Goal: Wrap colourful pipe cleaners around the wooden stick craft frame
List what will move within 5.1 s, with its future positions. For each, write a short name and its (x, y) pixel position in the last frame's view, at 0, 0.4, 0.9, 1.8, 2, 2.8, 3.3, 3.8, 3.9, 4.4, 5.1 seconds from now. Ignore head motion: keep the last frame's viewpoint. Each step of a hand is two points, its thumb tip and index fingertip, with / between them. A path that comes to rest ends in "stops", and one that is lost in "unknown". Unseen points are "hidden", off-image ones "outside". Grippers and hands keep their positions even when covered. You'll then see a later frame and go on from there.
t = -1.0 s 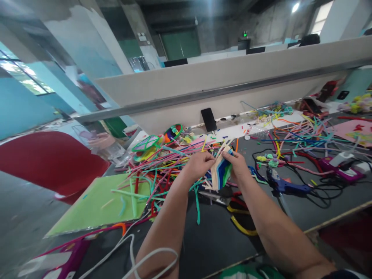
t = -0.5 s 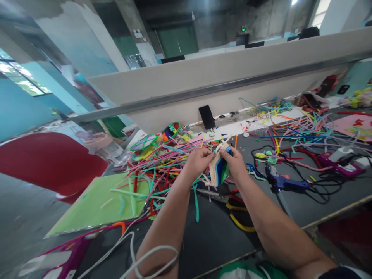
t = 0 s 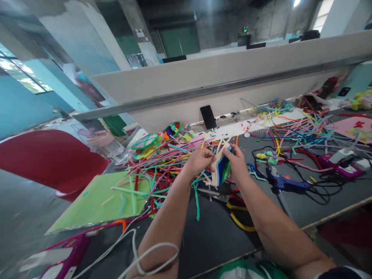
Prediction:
colourful pipe cleaner fan with handle: (221, 166) (222, 169) (223, 168) (221, 165) (223, 166) (225, 166) (217, 172) (216, 172) (217, 172) stops
left hand: (217, 159)/(215, 160) (218, 162)/(220, 162) (220, 163)/(221, 162) (220, 157)/(219, 159) (220, 157)/(221, 160) (222, 159)/(222, 164) (213, 148)/(218, 147) (213, 148)/(212, 151) (214, 149)/(213, 151) (213, 152)/(214, 140) (213, 151)/(213, 142)

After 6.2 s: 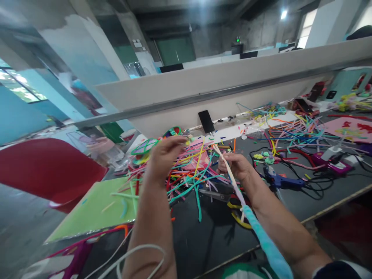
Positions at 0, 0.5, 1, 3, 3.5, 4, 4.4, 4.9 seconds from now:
left hand: (182, 147)/(185, 141) (216, 156)/(218, 157) (221, 162)/(220, 161) (211, 161)/(212, 161) (212, 171)/(219, 166) (214, 170)/(218, 169) (217, 166)/(222, 161) (214, 162)/(215, 163)
right hand: (224, 158)/(227, 162) (225, 156)/(225, 160) (222, 154)/(222, 156) (217, 163)/(218, 165) unknown

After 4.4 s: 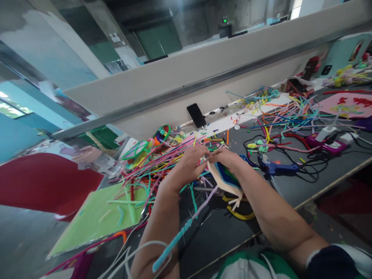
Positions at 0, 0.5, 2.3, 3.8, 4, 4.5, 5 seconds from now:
colourful pipe cleaner fan with handle: (224, 177) (225, 177) (224, 180) (226, 176) (226, 177) (200, 150) (194, 144)
left hand: (206, 163)/(211, 157) (204, 159)/(206, 159) (205, 157)/(204, 163) (206, 164)/(204, 167) (207, 167)/(205, 171) (181, 151)/(180, 155) (173, 147)/(173, 148)
right hand: (208, 162)/(208, 162) (207, 159)/(209, 160) (207, 164)/(206, 166) (209, 160)/(212, 164) (208, 163)/(212, 166) (224, 135)/(222, 132) (214, 139)/(211, 149)

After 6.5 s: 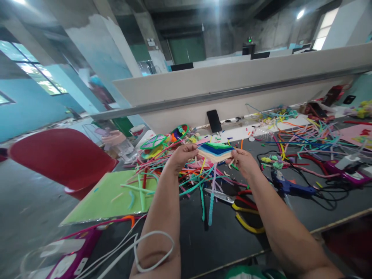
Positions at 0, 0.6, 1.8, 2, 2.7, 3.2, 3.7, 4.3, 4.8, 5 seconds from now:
colourful pipe cleaner fan with handle: (215, 151) (209, 158) (202, 169) (205, 169) (204, 167) (205, 166) (201, 173) (204, 167) (205, 170) (205, 172)
left hand: (200, 152)/(200, 154) (199, 154)/(202, 153) (180, 163)/(195, 163) (189, 164)/(201, 165) (194, 169)/(197, 166) (194, 169)/(197, 165) (180, 165)/(195, 165) (194, 172)/(198, 165) (199, 174)/(202, 167) (201, 179)/(203, 167)
right hand: (231, 150)/(230, 154) (227, 152)/(222, 154) (215, 159)/(215, 162) (219, 159)/(219, 162) (225, 153)/(220, 154) (210, 178)/(206, 177) (208, 185)/(206, 184) (212, 177)/(210, 174) unknown

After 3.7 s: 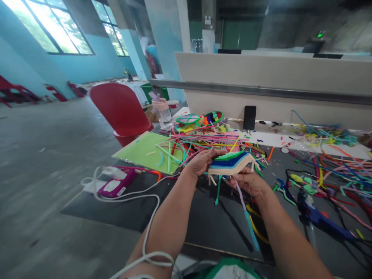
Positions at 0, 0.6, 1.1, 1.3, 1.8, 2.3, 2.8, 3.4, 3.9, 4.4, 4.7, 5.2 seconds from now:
colourful pipe cleaner fan with handle: (230, 163) (233, 159) (234, 162) (233, 163) (235, 163) (241, 158) (240, 158) (244, 160) (243, 159) (257, 147) (254, 148) (242, 140)
left hand: (214, 147)/(225, 153) (224, 159)/(228, 155) (229, 163)/(231, 158) (229, 168)/(232, 158) (232, 168)/(235, 160) (220, 151)/(230, 158) (224, 163)/(223, 160) (230, 164)/(228, 159) (229, 162)/(230, 157) (240, 165)/(243, 163) (248, 172)/(246, 170) (245, 165)/(240, 159)
right hand: (234, 176)/(231, 175) (239, 171)/(236, 167) unknown

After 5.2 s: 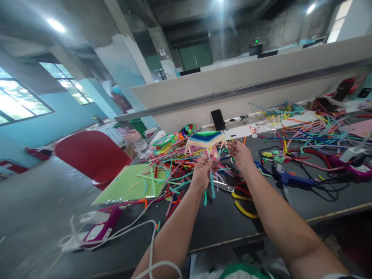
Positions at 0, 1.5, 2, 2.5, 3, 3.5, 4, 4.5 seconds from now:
colourful pipe cleaner fan with handle: (206, 139) (204, 138) (188, 135) (198, 131) (197, 131) (200, 130) (202, 130) (195, 133)
left hand: (215, 160)/(213, 156) (213, 159)/(211, 152) (201, 156)/(199, 149) (192, 152)/(206, 148) (195, 153)/(210, 151) (203, 157)/(201, 152) (203, 157)/(203, 153) (205, 157)/(205, 154)
right hand: (235, 141)/(233, 141) (214, 156)/(217, 157) (209, 162)/(210, 163) (205, 172)/(207, 172) (204, 174)/(206, 173) (206, 170)/(209, 169) (205, 171)/(208, 171) (204, 175)/(206, 174)

